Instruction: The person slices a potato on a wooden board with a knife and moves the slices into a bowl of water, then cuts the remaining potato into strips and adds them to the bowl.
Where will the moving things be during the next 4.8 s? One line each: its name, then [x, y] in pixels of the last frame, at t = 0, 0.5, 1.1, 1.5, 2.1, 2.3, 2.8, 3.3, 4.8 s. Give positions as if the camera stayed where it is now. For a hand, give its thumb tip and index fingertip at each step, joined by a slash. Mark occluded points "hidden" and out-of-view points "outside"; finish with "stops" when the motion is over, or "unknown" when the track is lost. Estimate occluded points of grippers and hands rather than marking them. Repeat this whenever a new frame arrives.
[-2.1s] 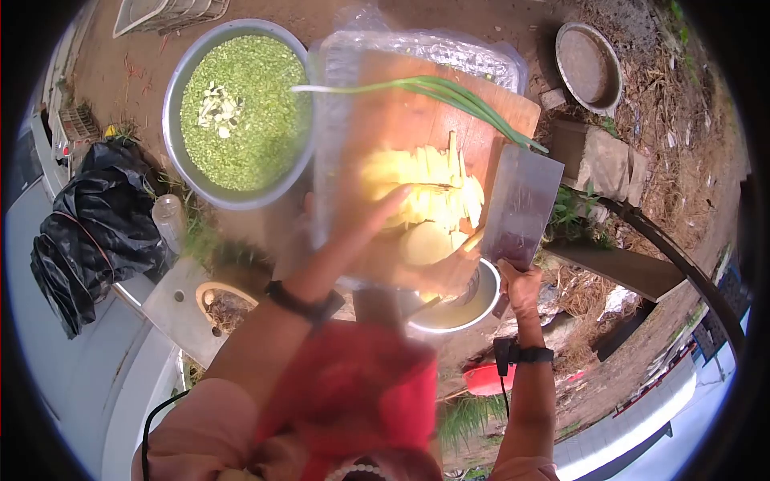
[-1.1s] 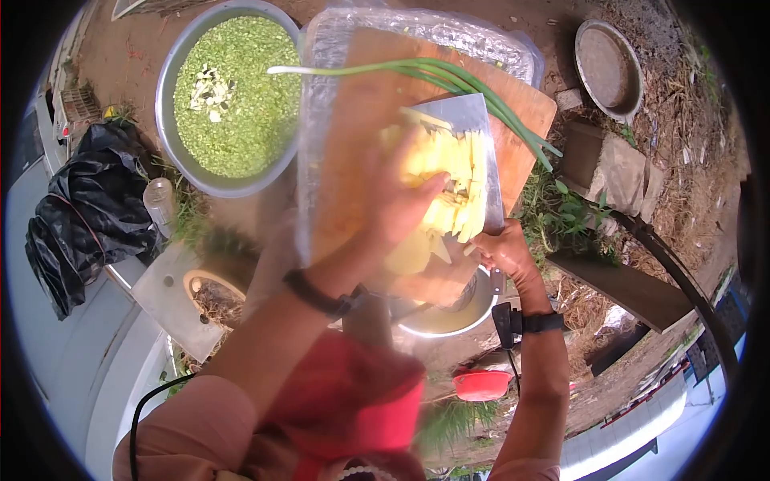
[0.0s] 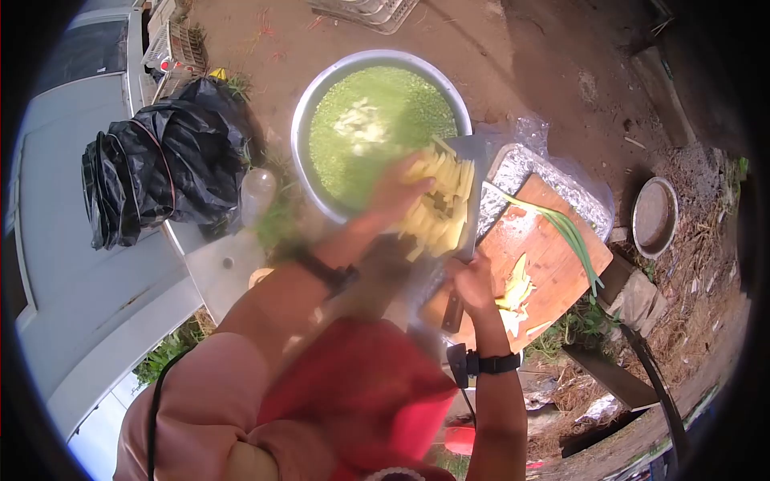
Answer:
steel cleaver: [460, 202] [444, 230] [506, 374] [495, 355] [500, 326] [493, 324] [483, 325] [476, 332] [487, 347]
bunch of potato strips: [437, 202] [381, 137] stops
pile of cut potato pieces: [515, 298] [515, 298] [515, 298] [493, 302] [503, 303] [503, 302] [502, 301] [501, 306] [503, 313]
left hand: [433, 185]/[422, 153] [402, 236]/[398, 204] [475, 341]/[493, 323] [461, 329]/[471, 326] [470, 335]/[486, 330] [466, 342]/[478, 335] [463, 341]/[468, 336] [470, 339]/[474, 334] [471, 332]/[477, 324]
right hand: [449, 256]/[448, 257] [422, 283]/[424, 270] [470, 396]/[468, 395] [497, 384]/[503, 375] [516, 360]/[516, 356] [515, 355]/[516, 352] [500, 358]/[503, 348] [495, 373]/[497, 360] [481, 369]/[489, 360]

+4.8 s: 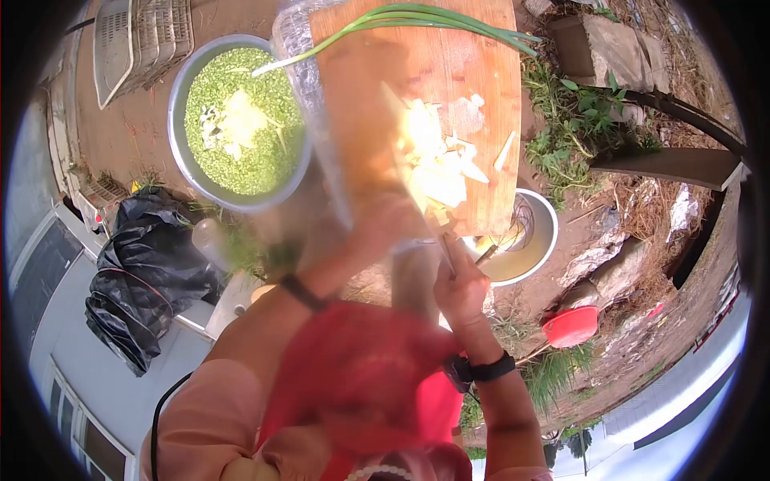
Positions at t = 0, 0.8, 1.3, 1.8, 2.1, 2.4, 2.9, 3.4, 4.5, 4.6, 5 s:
steel cleaver: [431, 222] [471, 203] [520, 184] [485, 202] [471, 179] [465, 165] [288, 157] [229, 161] [419, 166] [399, 164] [333, 211]
pile of cut potato pieces: [433, 166] [411, 158] [430, 178] [430, 176] [453, 165] [462, 158] [327, 146] [236, 123] stops
left hand: [407, 217]/[410, 203] [406, 214]/[391, 176] [435, 169]/[452, 123] [442, 226]/[429, 180] [450, 199]/[450, 155] [456, 195]/[458, 154] [283, 175]/[258, 139] [238, 164]/[230, 140] [408, 193]/[428, 155] [389, 171]/[399, 138] [251, 151]/[237, 118]
right hand: [447, 257]/[447, 238] [431, 256]/[430, 255] [497, 228]/[492, 231] [433, 243]/[430, 244] [423, 228]/[420, 230] [426, 229]/[424, 242] [289, 233]/[289, 235] [234, 216]/[237, 218] [349, 203]/[340, 214] [334, 211]/[328, 220] [335, 283]/[336, 283]

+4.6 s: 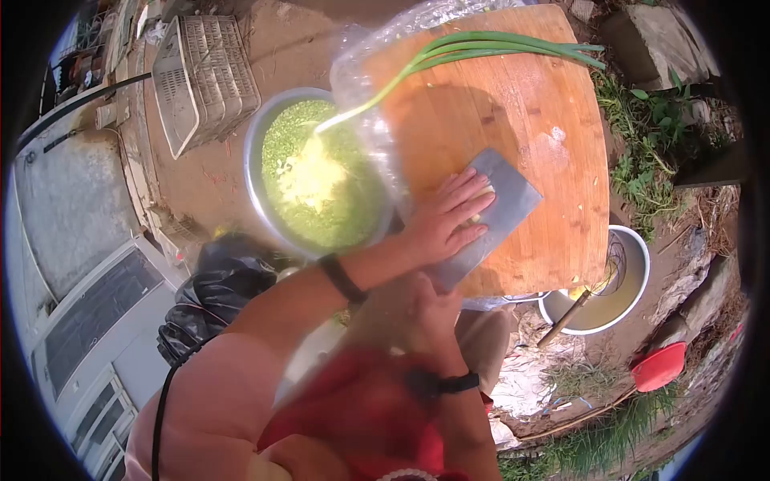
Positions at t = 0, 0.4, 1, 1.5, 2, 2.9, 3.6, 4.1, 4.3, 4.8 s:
steel cleaver: [484, 216] [415, 272] [596, 396] [586, 379] [619, 390] [539, 224] [509, 248] [497, 202] [526, 256] [509, 231]
long peeled potato: hidden [594, 275] [594, 275] [600, 305] [571, 327] [487, 236] [485, 234] stops
left hand: [473, 226]/[480, 189] [327, 207]/[308, 175] [605, 320]/[594, 293] [614, 312]/[608, 298] [583, 355]/[589, 303] [509, 217]/[503, 216] [513, 238]/[493, 211] [509, 212]/[479, 206] [517, 226]/[487, 212] [520, 240]/[486, 222]
right hand: [417, 272]/[411, 281] [416, 347]/[418, 346] [573, 400]/[569, 401] [557, 394]/[554, 396] [581, 423]/[571, 426] [559, 306]/[567, 279] [567, 322]/[565, 286] [562, 257]/[553, 231] [582, 322]/[579, 293] [559, 297]/[555, 275]

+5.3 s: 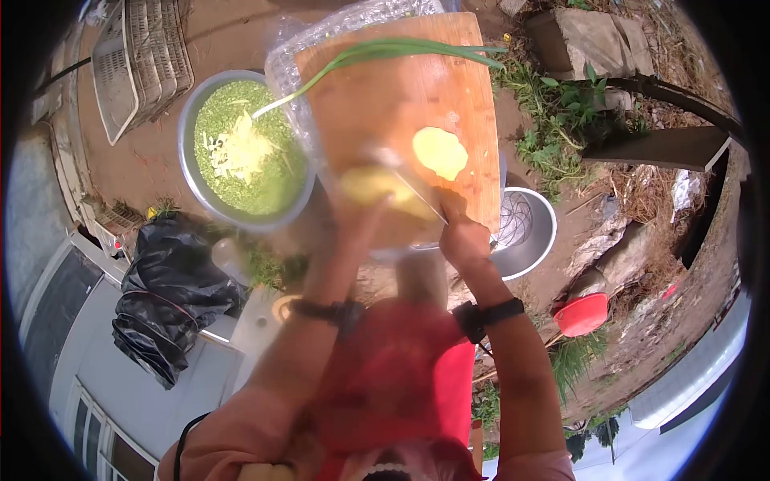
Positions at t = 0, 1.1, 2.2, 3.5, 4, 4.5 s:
steel cleaver: [413, 189] [407, 196] [409, 220] [388, 186] [386, 214] [383, 193]
long peeled potato: [383, 191] [378, 189] [370, 185] [366, 190] [366, 188] [358, 186]
left hand: [383, 197]/[340, 173] [389, 198]/[344, 174] [391, 193]/[340, 168] [385, 207]/[344, 181] [391, 201]/[378, 176] [375, 200]/[344, 175]
right hand: [453, 227]/[446, 208] [445, 247]/[442, 231] [437, 278]/[445, 269] [414, 231]/[412, 223] [416, 277]/[422, 265] [408, 228]/[408, 212]

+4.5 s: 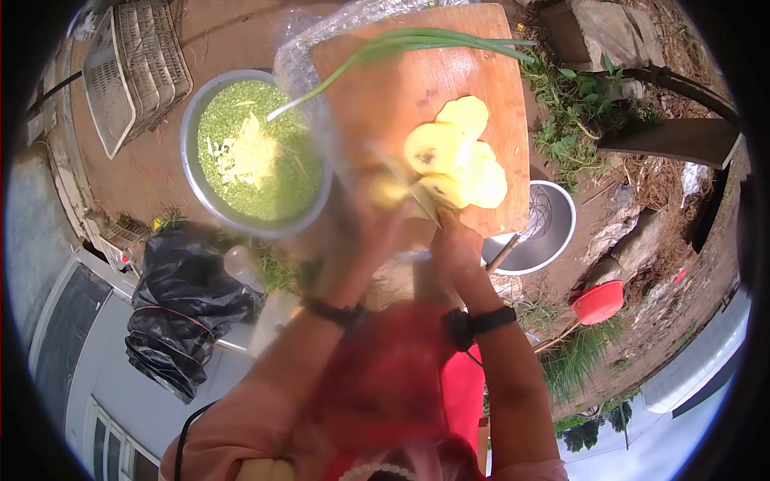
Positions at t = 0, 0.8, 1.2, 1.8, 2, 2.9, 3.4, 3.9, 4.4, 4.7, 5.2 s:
steel cleaver: [413, 195] [392, 192] [391, 193] [421, 211] [424, 209] [476, 222] [488, 204] [500, 208] [399, 204] [395, 190] [411, 201]
long peeled potato: [389, 190] [378, 191] [378, 190] [384, 202] [389, 193] [419, 141] [439, 149] [443, 144] [384, 178] [380, 180] [350, 139]
potato slice with dark streak: hidden [431, 148] [431, 148] [431, 148] [431, 148] [447, 102] [456, 78] [438, 80] stops
left hand: [410, 205]/[373, 178] [390, 197]/[364, 179] [384, 195]/[360, 180] [385, 209]/[362, 181] [388, 206]/[376, 176] [404, 129]/[402, 122] [437, 45]/[429, 50] [424, 174]/[439, 147] [372, 194]/[375, 188] [370, 191]/[369, 185] [349, 150]/[348, 139]
right hand: [441, 231]/[440, 214] [424, 223]/[423, 212] [426, 243]/[424, 227] [431, 269]/[434, 262] [432, 269]/[436, 262] [467, 290]/[465, 286] [480, 274]/[481, 270] [489, 277]/[492, 269] [428, 259]/[427, 244] [419, 253]/[418, 241] [430, 254]/[432, 248]

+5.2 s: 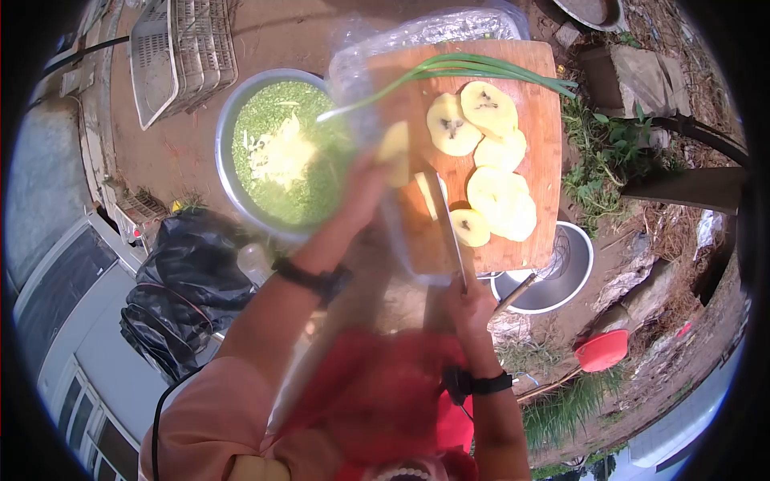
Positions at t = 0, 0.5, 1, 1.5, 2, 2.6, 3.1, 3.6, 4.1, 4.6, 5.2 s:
steel cleaver: [445, 222] [496, 231] [517, 193] [519, 264] [524, 283] [535, 309] [552, 347] [546, 332] [554, 341] [553, 247] [503, 240]
long peeled potato: [395, 153] [442, 112] hidden hidden hidden hidden hidden hidden hidden hidden hidden
round potato slice with dark center: [452, 125] [452, 125] [457, 144] [458, 145] [430, 202] [419, 217] [543, 298] [562, 282] [562, 282] hidden hidden
stack of plain potato slices: [502, 203] [502, 203] [502, 203] [502, 203] [502, 203] [502, 203] [502, 203] [502, 203] [530, 218] [515, 213] [474, 209]
left hand: [393, 163]/[392, 152] [447, 133]/[440, 105] [436, 150]/[452, 132] [453, 169]/[458, 129] [423, 218]/[434, 183] [413, 215]/[413, 198] [531, 313]/[510, 298] [472, 258]/[474, 235] [527, 264]/[546, 230] [505, 246]/[523, 206] [475, 244]/[482, 200]
right hand: [456, 277]/[459, 271] [479, 296]/[479, 299] [507, 269]/[507, 272] [499, 325]/[500, 322] [494, 337]/[491, 339] [505, 352]/[503, 355] [522, 373]/[515, 378] [513, 366]/[510, 371] [520, 374]/[517, 374] [536, 302]/[538, 293] [508, 294]/[512, 281]

